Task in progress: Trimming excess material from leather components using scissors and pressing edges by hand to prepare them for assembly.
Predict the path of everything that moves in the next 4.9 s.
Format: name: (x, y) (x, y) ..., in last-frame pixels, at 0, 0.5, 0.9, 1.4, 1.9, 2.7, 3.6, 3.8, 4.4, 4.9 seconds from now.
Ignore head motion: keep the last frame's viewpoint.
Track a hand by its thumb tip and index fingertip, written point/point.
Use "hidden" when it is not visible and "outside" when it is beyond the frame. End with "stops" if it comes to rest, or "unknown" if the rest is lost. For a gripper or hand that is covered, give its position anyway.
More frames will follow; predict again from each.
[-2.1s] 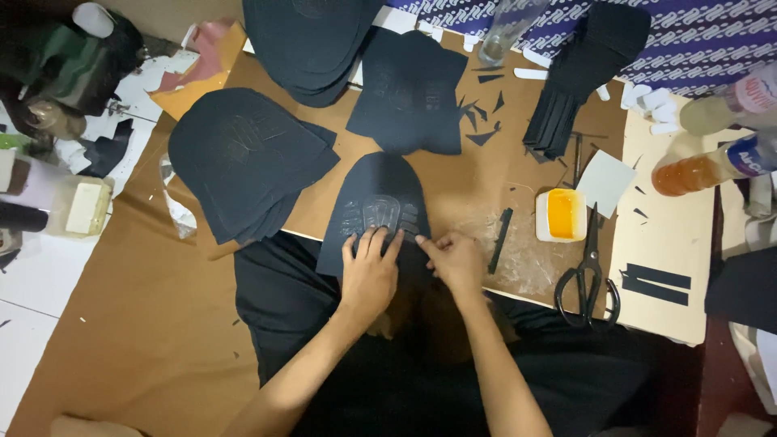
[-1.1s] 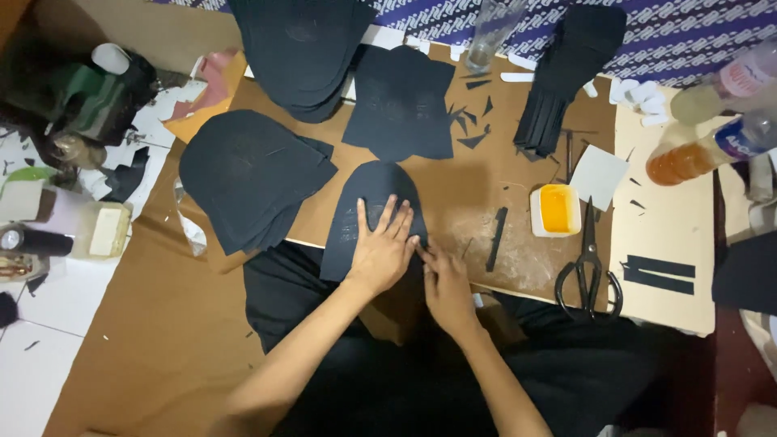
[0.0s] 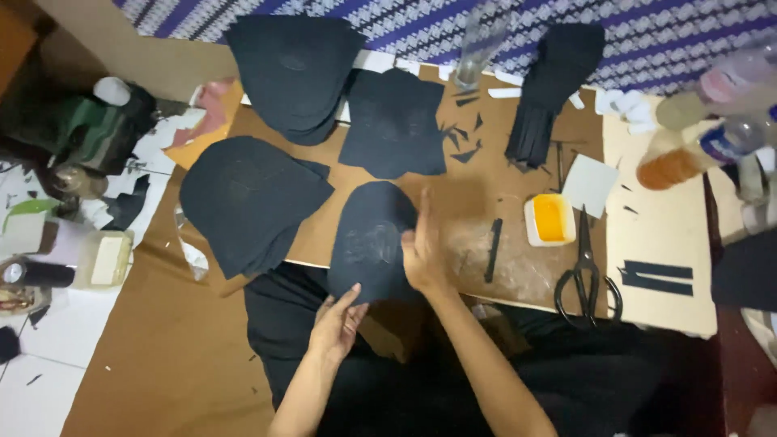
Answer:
black embossed leather panel: (376, 242) (387, 243) (399, 226) stops
large black scissors: (585, 266) (585, 266) (585, 266) (585, 266) (584, 264) (494, 341) (501, 339) (499, 336) (517, 323) (521, 285)
narrow black leather strip: (493, 250) (493, 250) (493, 250) (472, 264) (475, 265) (488, 262) (495, 264) (488, 267) (476, 285) (472, 281)
left hand: (356, 291)/(342, 294) (403, 236)/(392, 199) (455, 219)/(459, 199) (491, 263)/(497, 253) (471, 271)/(472, 272) (485, 265)/(484, 269) (495, 264)/(487, 274) (494, 262)/(492, 275) (482, 286)/(481, 293) (465, 284)/(466, 281)
right hand: (407, 231)/(425, 191) (496, 268)/(511, 257) (483, 273)/(506, 265) (470, 311)/(503, 303) (568, 291)/(599, 285) (485, 356)/(473, 357) (488, 347)/(488, 362) (488, 346)/(487, 362) (498, 337)/(495, 336) (495, 291)/(516, 285)

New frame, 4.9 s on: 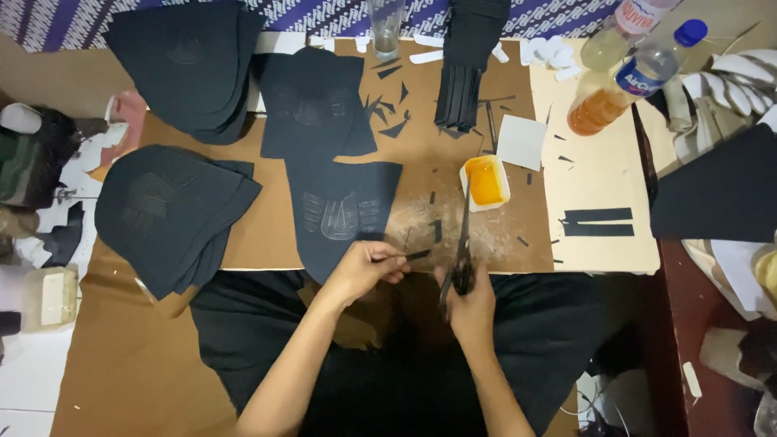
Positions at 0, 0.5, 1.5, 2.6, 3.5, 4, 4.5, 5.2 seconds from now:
large black scissors: (463, 252) (432, 315) (429, 306) (456, 247) (414, 311) (416, 309) (416, 308) (493, 300)
narrow black leather strip: (415, 256) (417, 239) (416, 238) (407, 267) (401, 244) (403, 243) (403, 241) (390, 256)
left hand: (405, 261)/(407, 258) (409, 238)/(410, 242) (409, 238)/(411, 244) (397, 270)/(403, 265) (395, 245)/(399, 249) (395, 243)/(398, 250) (395, 243)/(399, 247) (367, 250)/(393, 252)
right hand: (436, 263)/(459, 253) (422, 329)/(429, 348) (418, 316)/(422, 334) (418, 259)/(433, 265) (403, 322)/(409, 337) (404, 321)/(409, 336) (405, 317)/(412, 337) (481, 296)/(494, 299)

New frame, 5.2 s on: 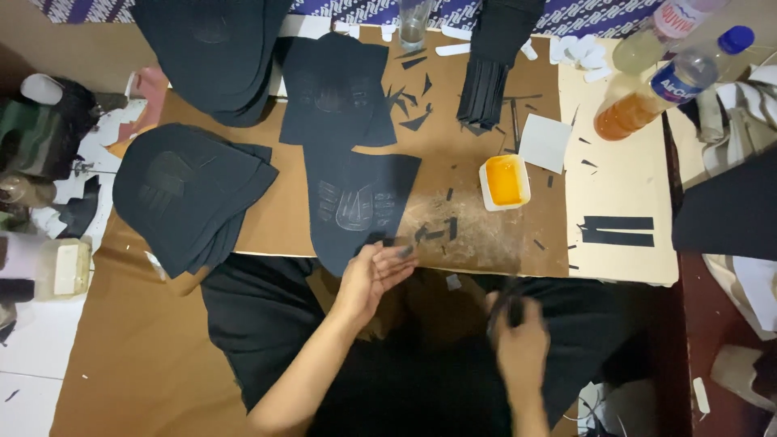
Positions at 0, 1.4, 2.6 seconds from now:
large black scissors: (506, 303) (544, 231) (429, 347)
narrow black leather strip: (404, 251) (403, 272) (403, 268)
left hand: (382, 244)/(407, 248) (402, 281)/(403, 285) (396, 269)/(405, 270)
right hand: (494, 298)/(505, 302) (411, 285)/(421, 282) (417, 372)/(417, 361)

